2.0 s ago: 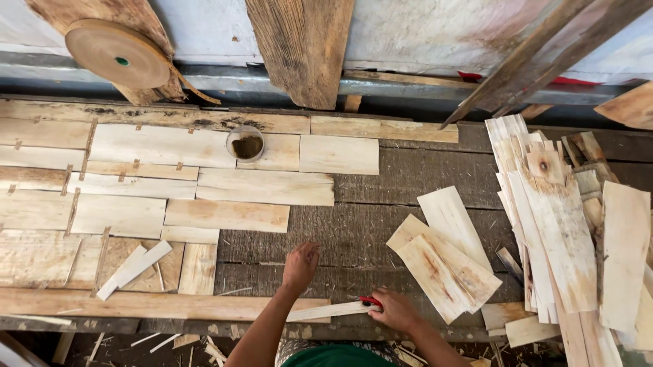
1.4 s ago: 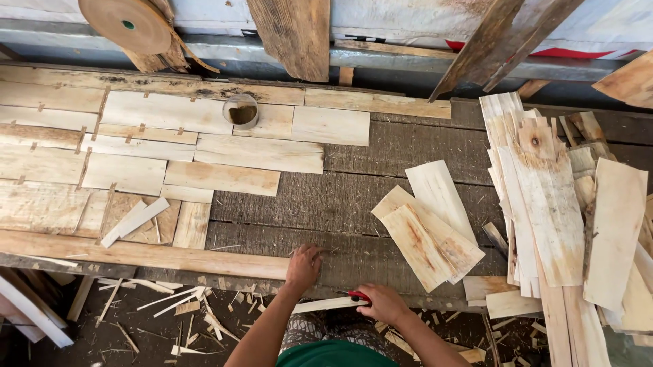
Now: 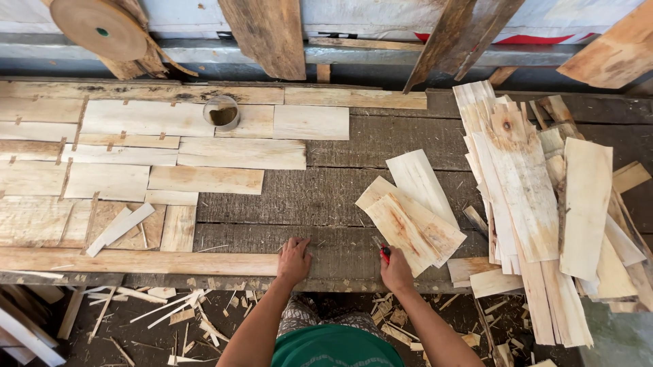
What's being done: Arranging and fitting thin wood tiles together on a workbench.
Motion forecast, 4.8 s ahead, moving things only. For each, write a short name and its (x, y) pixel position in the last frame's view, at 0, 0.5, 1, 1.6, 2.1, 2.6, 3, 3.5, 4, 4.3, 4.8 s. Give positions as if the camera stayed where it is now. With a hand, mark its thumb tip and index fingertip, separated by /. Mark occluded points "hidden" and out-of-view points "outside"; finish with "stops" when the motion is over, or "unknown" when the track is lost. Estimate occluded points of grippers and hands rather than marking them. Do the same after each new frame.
red utility knife: (385, 253) (433, 226) (444, 212) (416, 205) (465, 238) (451, 241) (429, 226) (383, 224) (357, 217) (340, 222) (310, 229)
wide cream-white wood tile: (422, 192) (422, 192) (422, 192) (422, 192) (422, 192) (421, 191) (372, 204) (325, 226) (298, 221) (283, 221) (256, 224)
tan wood tile: (415, 216) (409, 215) (403, 206) (376, 207) (374, 233) (374, 233) (374, 233) (373, 229) (366, 226) (363, 227) (359, 225)
wood tile with reddish-brown streak: (402, 234) (402, 234) (402, 234) (402, 234) (402, 234) (402, 234) (402, 234) (391, 225) (380, 216) (376, 216) (371, 212)
left hand: (310, 254)/(308, 238) (314, 251)/(309, 236) (324, 247)/(321, 234) (337, 215)/(319, 204) (332, 236)/(315, 220) (321, 234)/(308, 222) (322, 214)/(303, 197) (286, 209)/(286, 207) (258, 206)/(261, 206) (239, 204)/(244, 201) (213, 216)/(205, 201)
right hand: (381, 256)/(387, 251) (432, 237)/(443, 218) (435, 216)/(443, 217) (411, 206)/(414, 207) (458, 233)/(472, 239) (450, 224)/(451, 228) (423, 212)/(423, 208) (371, 214)/(372, 214) (344, 207)/(345, 206) (327, 220)/(331, 221) (297, 229)/(301, 226)

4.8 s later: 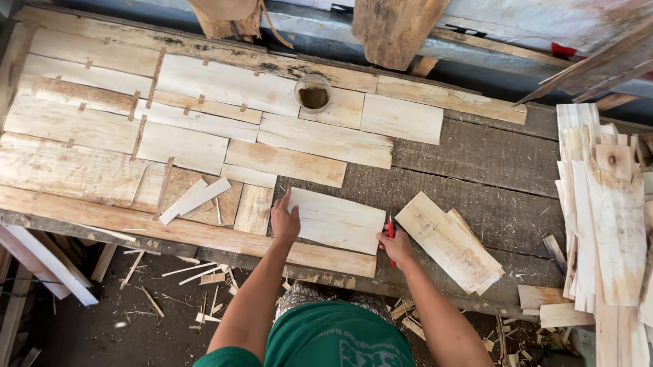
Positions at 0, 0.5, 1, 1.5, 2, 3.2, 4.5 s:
red utility knife: (391, 236) (382, 228) (378, 225) (378, 226) (377, 227) (376, 228) (393, 240)
wide cream-white wood tile: (336, 221) (323, 221) (319, 222) (319, 222) (319, 225) (318, 226) (359, 203)
left hand: (296, 207)/(288, 190) (319, 231)/(316, 206) (318, 234)/(315, 207) (315, 235)/(314, 207) (316, 235)/(313, 208) (295, 231)/(308, 210) (332, 205)/(316, 189)

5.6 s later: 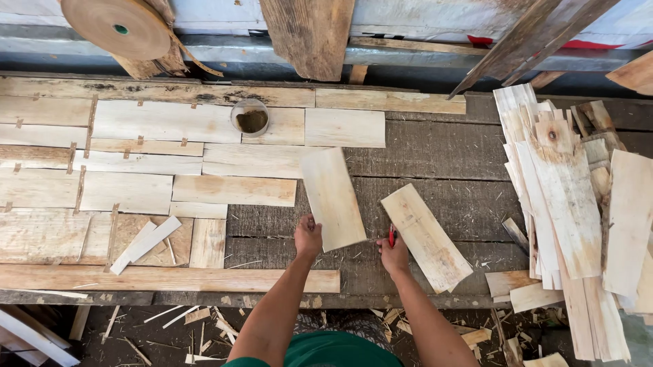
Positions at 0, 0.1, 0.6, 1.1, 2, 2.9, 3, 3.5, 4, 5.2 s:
red utility knife: (392, 236) (401, 233) (399, 218) (380, 205) (375, 204) (376, 207) (376, 208) (376, 211) (376, 217) (379, 229)
wide cream-white wood tile: (334, 199) (344, 201) (356, 204) stops
tan wood tile: (426, 238) (437, 237) (443, 229) stops
left hand: (320, 225)/(315, 218) (328, 227)/(323, 218) (357, 226)/(360, 208) (361, 230)/(367, 204) stops
right hand: (385, 237)/(391, 225) (392, 236)/(403, 223) (393, 223)/(396, 224) (379, 213)/(387, 192) (373, 213)/(384, 193) (373, 220)/(385, 198) (373, 220)/(384, 198) (374, 224)/(385, 200) (374, 230)/(385, 204) (376, 243)/(388, 219)

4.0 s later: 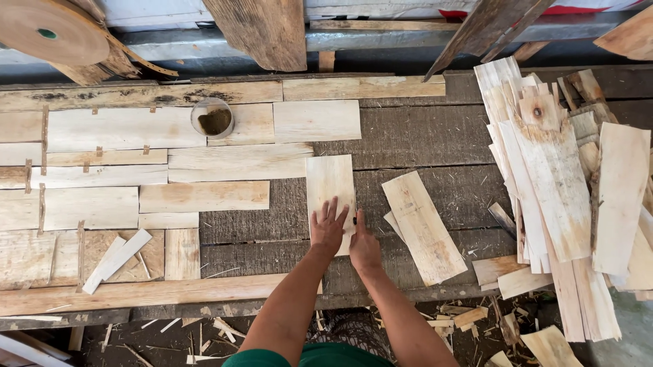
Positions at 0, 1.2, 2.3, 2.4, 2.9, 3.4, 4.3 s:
right hand: (353, 233)/(363, 206) (356, 247)/(367, 221) (359, 224)/(368, 201) (359, 223)/(368, 200) (358, 222)/(368, 199) (357, 223)/(367, 199) (358, 238)/(367, 214)

